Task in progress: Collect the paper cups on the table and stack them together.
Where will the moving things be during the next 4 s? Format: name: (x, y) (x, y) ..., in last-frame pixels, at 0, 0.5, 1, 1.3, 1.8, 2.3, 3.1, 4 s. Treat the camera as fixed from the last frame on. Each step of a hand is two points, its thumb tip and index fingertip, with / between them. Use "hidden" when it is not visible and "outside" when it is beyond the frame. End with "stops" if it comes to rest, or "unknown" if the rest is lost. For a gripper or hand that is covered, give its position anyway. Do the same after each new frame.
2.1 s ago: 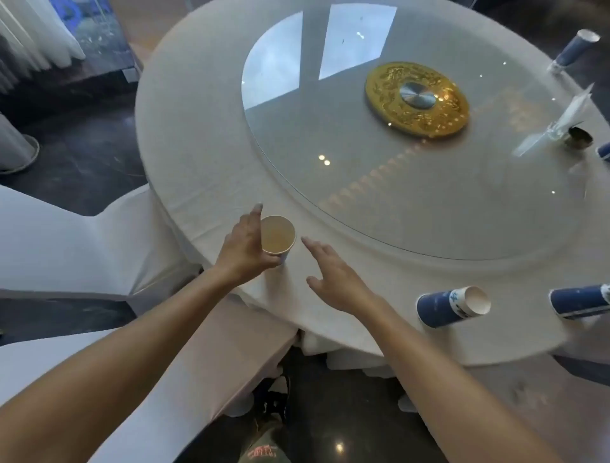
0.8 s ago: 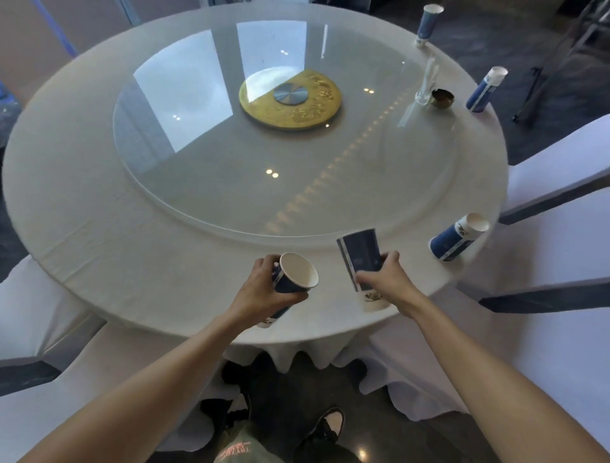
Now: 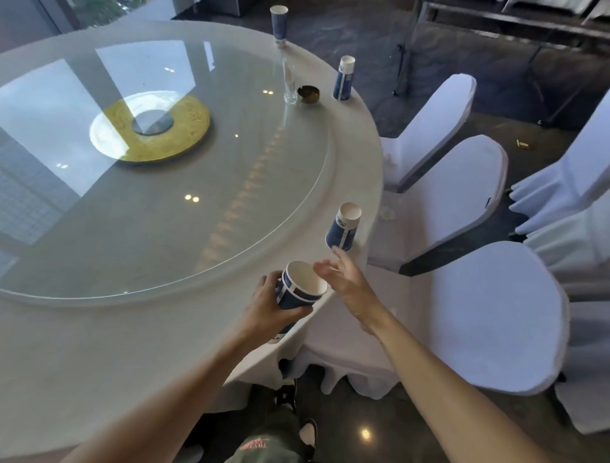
blue and white paper cup: (295, 299) (290, 264) (300, 254) (330, 253) (384, 263) (406, 282) (371, 315) (494, 259)
blue and white paper cup: (302, 284) (299, 254) (308, 247) (338, 245) (381, 253) (399, 278) (369, 314) (480, 256)
blue and white paper cup: (344, 227) (344, 227) (354, 226) (368, 211) (402, 223) (404, 270) (371, 308) (486, 250)
crumpled white tissue: hidden (385, 317) (385, 317) (385, 317) (385, 317) (385, 317) hidden (491, 237)
left hand: (311, 307)/(292, 274) (308, 265)/(291, 246) (315, 256)/(301, 237) (344, 256)/(329, 235) (406, 264)/(381, 243) (426, 285)/(397, 269) (383, 319)/(361, 304) (522, 267)/(484, 248)
right hand: (311, 265)/(323, 249) (330, 233)/(324, 203) (367, 230)/(367, 215) (371, 212)/(383, 215) (408, 240)/(402, 228) (410, 260)/(400, 254) (394, 330)/(387, 327) (507, 236)/(493, 235)

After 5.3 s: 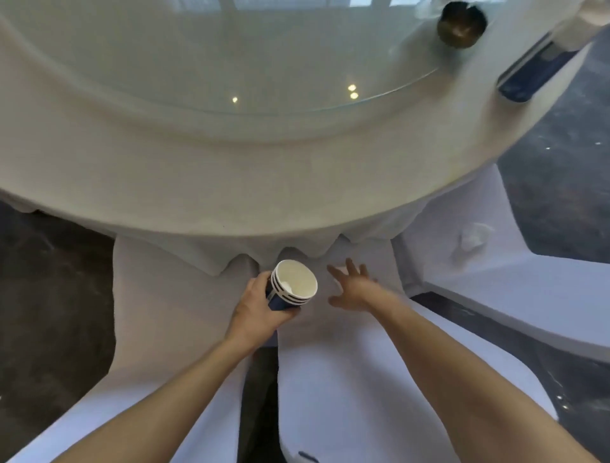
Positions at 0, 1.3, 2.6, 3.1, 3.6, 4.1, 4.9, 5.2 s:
blue and white paper cup: (283, 295) (507, 269) (473, 215) (498, 210) (568, 170) (567, 138) (545, 110) (600, 92)
blue and white paper cup: (289, 287) (512, 263) (478, 207) (505, 204) (574, 163) (573, 129) (550, 98) (605, 71)
blue and white paper cup: (295, 281) (518, 256) (482, 204) (509, 200) (580, 156) (580, 118) (553, 86) (609, 52)
blue and white paper cup: (548, 55) (548, 55) (548, 55) (548, 55) (548, 55) (548, 55) (559, 66) (598, 96)
crumpled white tissue: hidden hidden (443, 225) (459, 222) hidden hidden hidden hidden
crumpled white tissue: (475, 236) (475, 236) (475, 236) (531, 219) outside (603, 120) (584, 81) outside
left hand: (299, 311)/(281, 279) (543, 291)/(500, 248) (489, 225)/(473, 196) (519, 225)/(498, 195) (605, 190)/(566, 150) outside/(558, 123) (580, 119)/(533, 91) outside/(582, 64)
right hand: (330, 299)/(332, 262) (541, 261)/(531, 267) (475, 255)/(458, 231) (536, 218)/(523, 219) (602, 152)/(588, 142) outside/(600, 126) outside/(597, 35) outside

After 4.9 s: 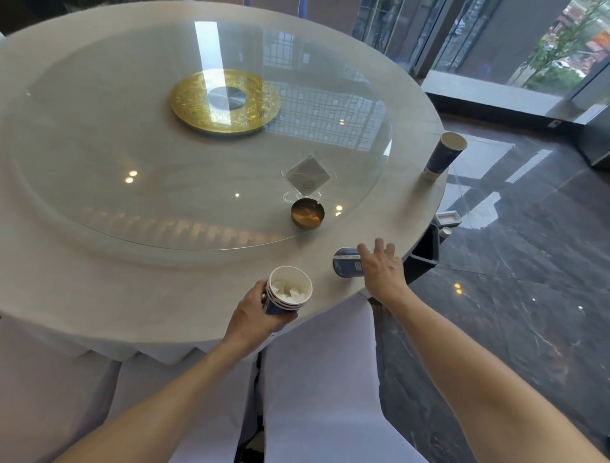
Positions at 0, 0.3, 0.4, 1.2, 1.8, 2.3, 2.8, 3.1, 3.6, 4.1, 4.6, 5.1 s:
blue and white paper cup: (280, 301) (305, 300) (318, 302) outside outside (581, 271) (503, 203) (468, 173) (443, 145) (465, 92) (487, 111) (484, 130)
blue and white paper cup: (286, 293) (309, 288) (321, 288) outside outside (583, 265) (505, 199) (467, 168) (441, 140) (464, 87) (486, 107) (483, 127)
blue and white paper cup: (290, 285) (311, 276) (324, 274) outside outside (585, 255) (506, 193) (466, 162) (439, 134) (462, 80) (485, 100) (483, 124)
blue and white paper cup: (354, 263) (372, 293) (380, 303) outside outside (543, 294) (480, 235) (451, 200) (433, 171) (457, 121) (477, 134) (473, 145)
blue and white paper cup: (444, 156) (444, 156) (444, 156) (444, 156) (444, 156) (444, 156) (444, 156) (444, 156) (444, 153) (465, 150) (479, 154) (481, 154)
crumpled white tissue: (289, 291) (310, 283) (322, 282) hidden hidden hidden hidden hidden (436, 142) (461, 124) (485, 106) (483, 128)
left hand: (298, 315)/(282, 284) (321, 307)/(300, 278) (338, 308)/(315, 275) outside outside (607, 291)/(571, 249) (528, 211)/(490, 193) (486, 180)/(452, 166) (457, 148)/(430, 138) (483, 92)/(449, 88) (502, 116)/(476, 106) (501, 126)/(470, 119)
right hand: (373, 274)/(366, 252) (384, 320)/(393, 298) (394, 339)/(406, 314) outside outside outside/(608, 231) (526, 186)/(506, 169) (483, 148)/(483, 118) (451, 158)/(454, 141) (472, 153)/(473, 136) (479, 148)/(484, 135) (480, 146)/(485, 135)

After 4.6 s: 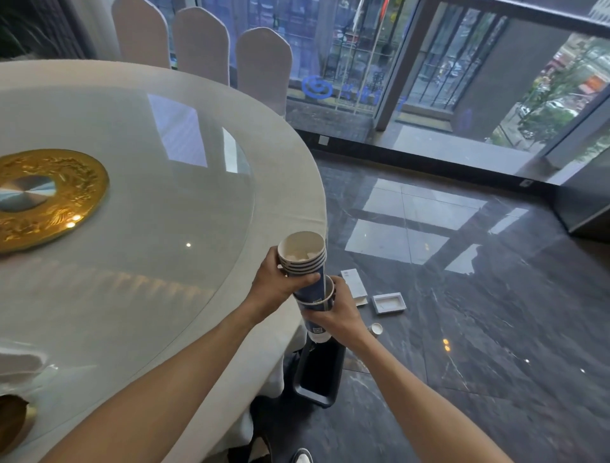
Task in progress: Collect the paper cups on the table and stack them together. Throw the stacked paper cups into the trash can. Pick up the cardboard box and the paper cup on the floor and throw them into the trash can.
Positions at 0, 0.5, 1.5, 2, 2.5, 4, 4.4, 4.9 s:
blue and white paper cup: (303, 264) (312, 285) (334, 358) (326, 369) hidden hidden hidden hidden
blue and white paper cup: (302, 258) (311, 280) (334, 358) (326, 369) hidden hidden hidden hidden
blue and white paper cup: (301, 247) (311, 274) (334, 357) (326, 369) hidden hidden hidden hidden
blue and white paper cup: (309, 284) (313, 293) (334, 359) (326, 370) hidden hidden hidden hidden
blue and white paper cup: (318, 310) (316, 315) (332, 365) (324, 375) hidden hidden hidden hidden
crumpled white tissue: (302, 255) (310, 282) (334, 360) (326, 370) hidden hidden hidden hidden
left hand: (319, 277)/(294, 251) (322, 290)/(299, 261) (323, 363)/(323, 356) (322, 380)/(320, 372) (353, 342)/(343, 335) (389, 273)/(373, 271) (365, 284)/(352, 286) (361, 288)/(347, 286)
right hand: (303, 314)/(322, 285) (303, 311)/(322, 286) (344, 365)/(338, 355) (335, 378)/(334, 377) (369, 344)/(366, 340) (413, 293)/(409, 279) (392, 301)/(386, 290) (394, 298)/(394, 298)

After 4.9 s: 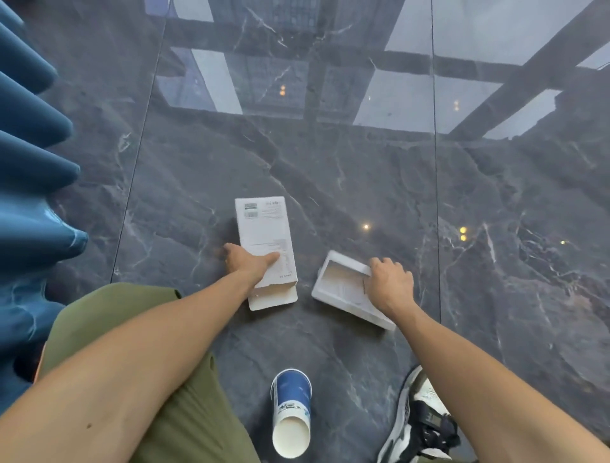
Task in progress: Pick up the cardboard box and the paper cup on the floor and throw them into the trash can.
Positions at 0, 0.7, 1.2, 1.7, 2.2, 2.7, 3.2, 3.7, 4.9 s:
blue and white paper cup: (291, 412) (291, 412) (291, 412) (298, 403) (441, 325) hidden hidden hidden hidden
white cardboard box with flap: (266, 250) (279, 253) (264, 250) (277, 257) (257, 297) hidden hidden hidden hidden
white cardboard box tray: (355, 289) (303, 242) (290, 245) (303, 253) (311, 290) hidden hidden hidden hidden
left hand: (278, 256)/(242, 252) (297, 244)/(284, 245) (280, 249)/(268, 246) (295, 258)/(280, 252) (298, 303)/(255, 287) unknown
right hand: (374, 275)/(374, 272) (320, 248)/(330, 267) (309, 327)/(322, 352) (287, 389)/(302, 393) (432, 305)/(451, 319) unknown

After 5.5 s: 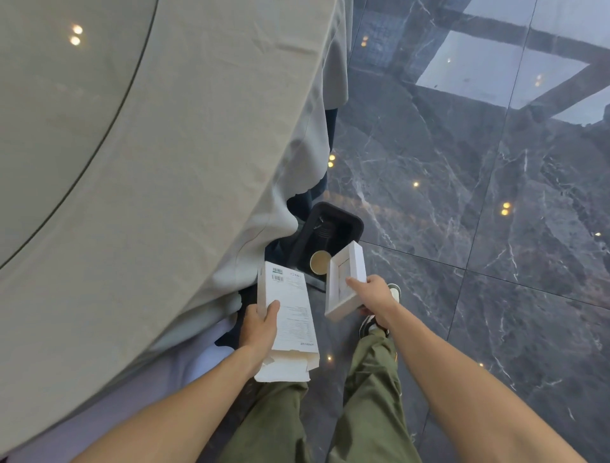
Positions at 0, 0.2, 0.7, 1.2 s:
white cardboard box with flap: (288, 318) (291, 316) (308, 299) (323, 264)
white cardboard box tray: (345, 280) (332, 260) (327, 238) hidden
left hand: (275, 303)/(268, 310) (276, 304)/(274, 309) (288, 288)/(292, 294) (292, 299)/(294, 302)
right hand: (348, 275)/(355, 285) (344, 263)/(347, 275) (324, 307)/(320, 309) (341, 261)/(345, 271)

